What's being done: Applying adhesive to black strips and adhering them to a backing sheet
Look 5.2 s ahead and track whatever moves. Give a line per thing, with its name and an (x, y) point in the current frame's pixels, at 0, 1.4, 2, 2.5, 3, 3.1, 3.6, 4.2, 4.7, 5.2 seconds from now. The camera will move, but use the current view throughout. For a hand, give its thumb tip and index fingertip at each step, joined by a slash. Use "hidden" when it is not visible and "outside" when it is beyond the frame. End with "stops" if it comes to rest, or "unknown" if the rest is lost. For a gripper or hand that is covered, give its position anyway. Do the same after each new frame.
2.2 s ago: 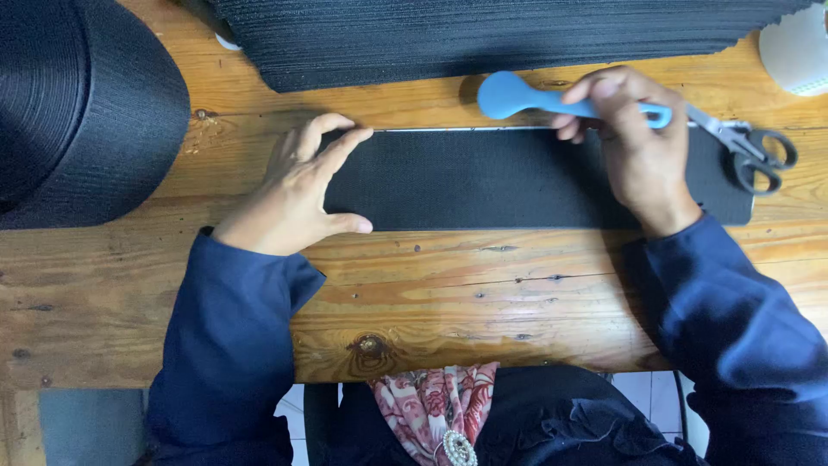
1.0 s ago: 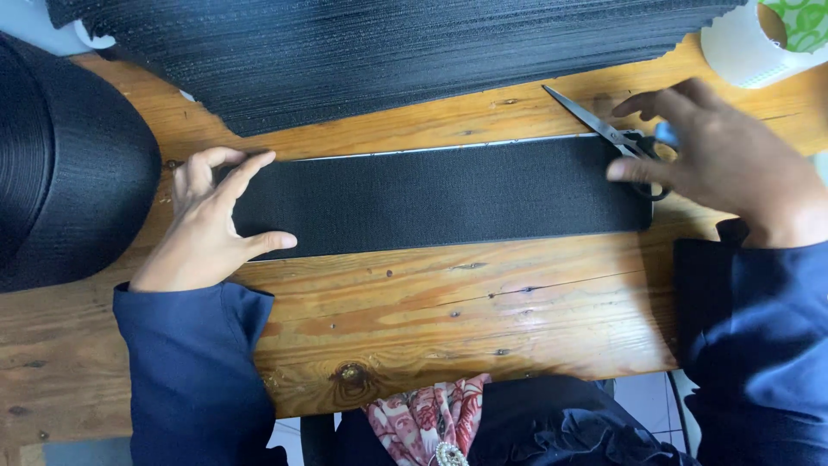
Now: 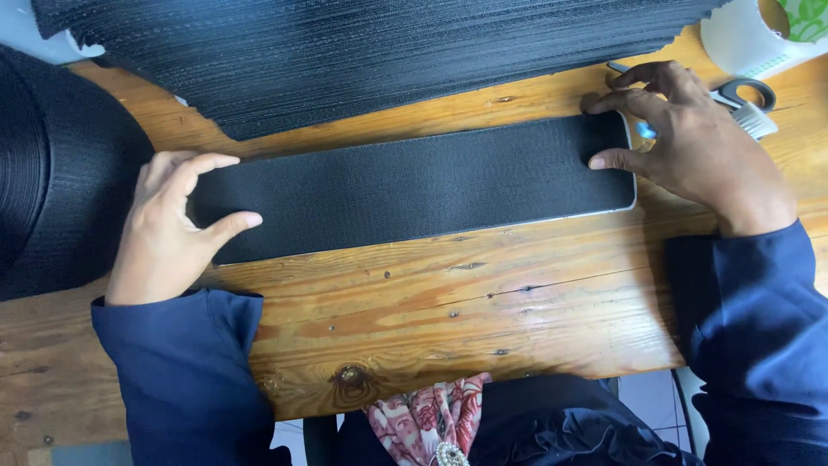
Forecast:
light blue brush: (647, 131) (676, 134) (652, 128) (711, 142) (701, 133) (717, 106) (581, 173) (596, 127) (614, 138) (614, 175)
black fabric strip: (417, 189) (417, 160) (410, 161) (397, 194) (331, 232) (330, 232) (333, 229) (339, 234) stops
white printed backing sheet: (479, 230) (415, 216) (417, 215) (194, 272) (276, 197) (314, 190) stops
left hand: (255, 219)/(230, 162) (248, 225)/(230, 229) (357, 236)/(347, 172) (456, 249)/(453, 151) (480, 243)/(490, 173) (479, 242)/(496, 181) (479, 241)/(497, 188) (487, 249)/(500, 189) stops
right hand: (598, 165)/(590, 105) (638, 142)/(615, 144) (601, 156)/(602, 113) (569, 203)/(563, 150) (754, 69)/(678, 96) outside/(737, 87) (612, 118)/(580, 166) (646, 67)/(601, 115) (658, 69)/(620, 126) (621, 110)/(609, 160)

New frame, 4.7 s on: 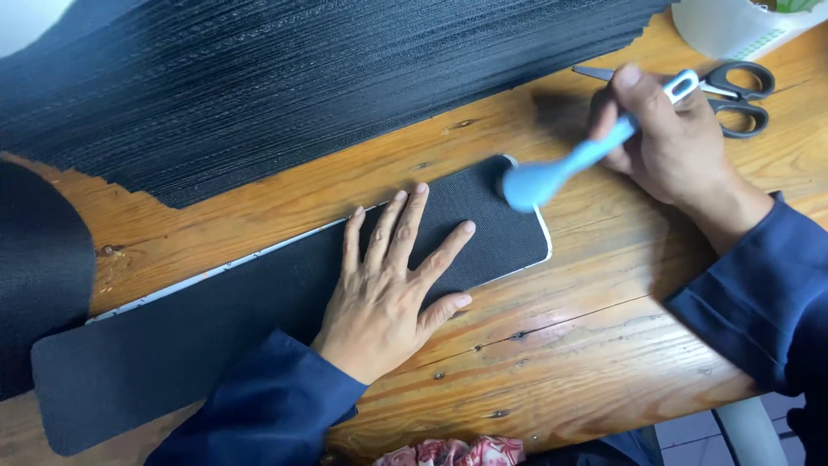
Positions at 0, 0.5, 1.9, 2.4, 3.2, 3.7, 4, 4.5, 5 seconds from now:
light blue brush: (593, 150) (600, 191) (576, 164) (580, 164) (578, 133) (602, 113) (563, 148) (572, 140) (565, 140)
black fabric strip: (295, 298) (296, 302) (303, 302) (305, 298) (309, 299) (311, 300) (313, 299) (317, 296) (324, 293)
left hand: (467, 299)/(472, 226) (469, 300)/(473, 227) (465, 297)/(468, 230) (457, 300)/(466, 231) (464, 298)/(461, 227) (458, 299)/(463, 226) (460, 299)/(460, 227) stops
right hand: (629, 67)/(598, 136) (595, 118)/(592, 174) (596, 110)/(575, 147) (606, 115)/(583, 150) (614, 95)/(588, 117) (655, 51)/(616, 94) (600, 110)/(568, 131) (609, 105)/(579, 120) (598, 110)/(566, 123)

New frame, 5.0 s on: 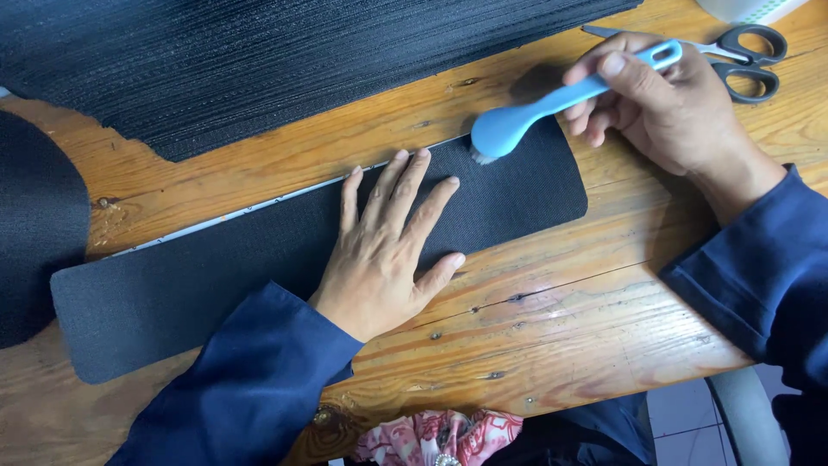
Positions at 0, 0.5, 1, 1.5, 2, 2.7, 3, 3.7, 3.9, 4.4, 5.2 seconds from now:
light blue brush: (569, 97) (576, 113) (589, 146) (606, 146) (639, 141) (583, 118) (581, 113) (564, 166) (566, 106) (575, 110) (580, 91)
black fabric strip: (320, 246) (324, 240) (328, 234) (331, 233) (330, 233) (346, 229) (356, 227) (365, 224) (366, 224) (369, 222) (375, 220)
left hand: (460, 256)/(454, 181) (455, 254)/(446, 174) (451, 255)/(454, 175) (454, 253)/(453, 177) (455, 253)/(455, 178) (449, 256)/(457, 178) (458, 255)/(452, 179) (447, 253)/(455, 176) (447, 252)/(456, 175) (451, 253)/(442, 170) (449, 250)/(445, 168)
right hand: (604, 62)/(571, 80) (606, 66)/(578, 94) (603, 100)/(586, 130) (616, 94)/(600, 131) (646, 70)/(631, 119) (606, 68)/(606, 105) (609, 69)/(591, 97) (570, 140)/(559, 159) (593, 90)/(574, 97) (610, 53)/(581, 94) (631, 46)/(600, 71)

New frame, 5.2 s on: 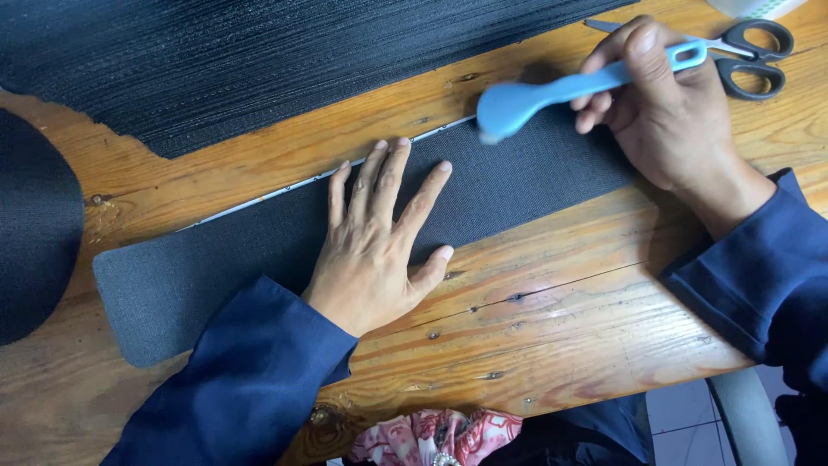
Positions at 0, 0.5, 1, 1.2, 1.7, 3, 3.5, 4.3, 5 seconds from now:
light blue brush: (582, 87) (574, 87) (549, 143) (555, 94) (556, 81) (565, 140) (570, 109) (558, 136) (551, 121)
black fabric strip: (373, 217) (381, 217) (388, 212) (395, 212) (401, 209) (406, 206) (415, 203) (437, 190) (465, 186)
right hand: (635, 41)/(603, 66) (638, 35)/(579, 67) (571, 117)/(551, 127) (584, 79)/(562, 78) (590, 68)/(565, 62) (585, 110)/(566, 122) (594, 81)/(573, 96) (577, 113)/(561, 121) (576, 91)/(554, 107)

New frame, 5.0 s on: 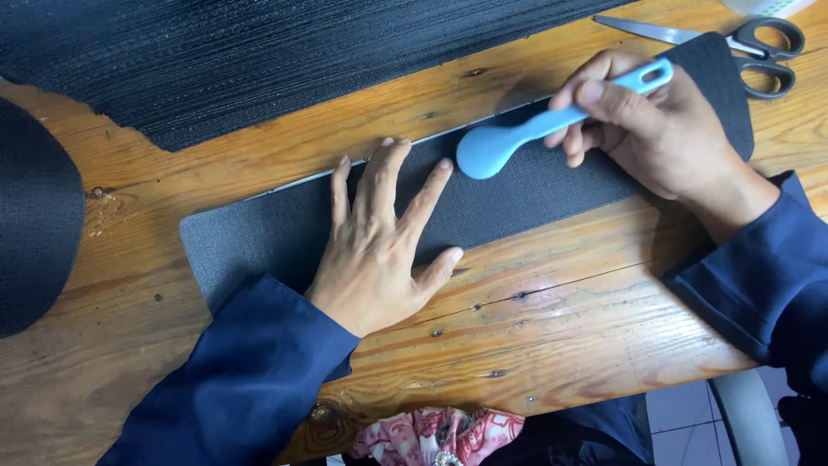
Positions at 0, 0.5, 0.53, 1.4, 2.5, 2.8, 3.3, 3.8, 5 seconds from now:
light blue brush: (556, 120) (566, 127) (564, 108) (544, 143) (563, 103) (558, 182) (563, 84) (563, 112) (502, 158)
black fabric strip: (468, 185) (475, 189) (475, 186) (509, 175) (536, 171) (541, 162) (553, 154) (547, 148) (533, 143)
left hand: (456, 253)/(445, 165) (457, 249)/(435, 161) (454, 249)/(436, 161) (472, 255)/(430, 163) (430, 252)/(435, 165) (437, 252)/(424, 165) (432, 259)/(427, 163) (382, 269)/(380, 180) (400, 264)/(385, 186)
right hand: (582, 91)/(560, 106) (600, 100)/(576, 112) (600, 89)/(576, 97) (563, 116)/(549, 132) (593, 80)/(588, 89) (565, 149)/(552, 171) (596, 56)/(577, 65) (591, 87)/(612, 105) (519, 136)/(508, 148)

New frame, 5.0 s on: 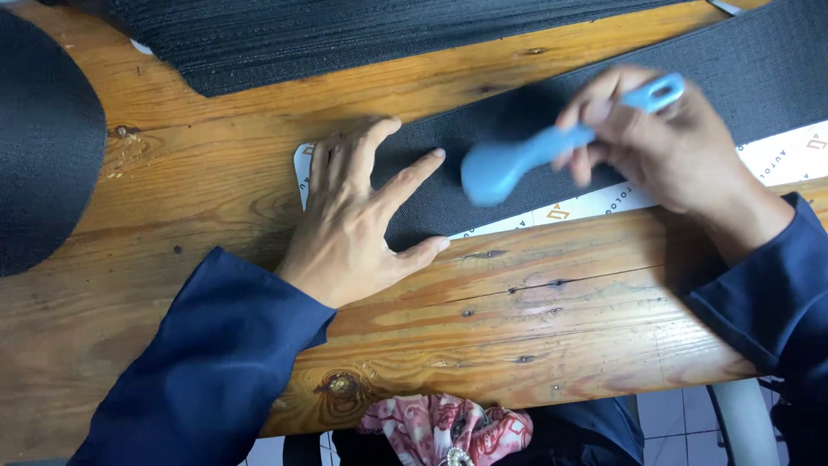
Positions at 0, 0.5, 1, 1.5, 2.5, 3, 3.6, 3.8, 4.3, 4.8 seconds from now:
light blue brush: (565, 137) (539, 122) (542, 85) (588, 122) (525, 88) (512, 144) (498, 129) (511, 120) (476, 168) (445, 158)
black fabric strip: (602, 124) (612, 124) (582, 131) (597, 127) (602, 120) (582, 127) (573, 128) (575, 121) (581, 121) (575, 123)
left hand: (440, 238)/(438, 155) (449, 240)/(423, 118) (453, 244)/(416, 111) (452, 244)/(415, 114) (437, 248)/(407, 111) (400, 251)/(364, 120) (407, 252)/(372, 120) (408, 249)/(369, 121) (408, 252)/(362, 115) (410, 257)/(357, 108)
right hand: (589, 115)/(572, 128) (561, 101)/(528, 112) (575, 56)/(540, 69) (615, 89)/(592, 103) (552, 65)/(527, 73) (541, 122)/(535, 129) (532, 110)/(529, 126) (537, 97)/(533, 103) (484, 141)/(465, 160) (453, 134)/(433, 152)

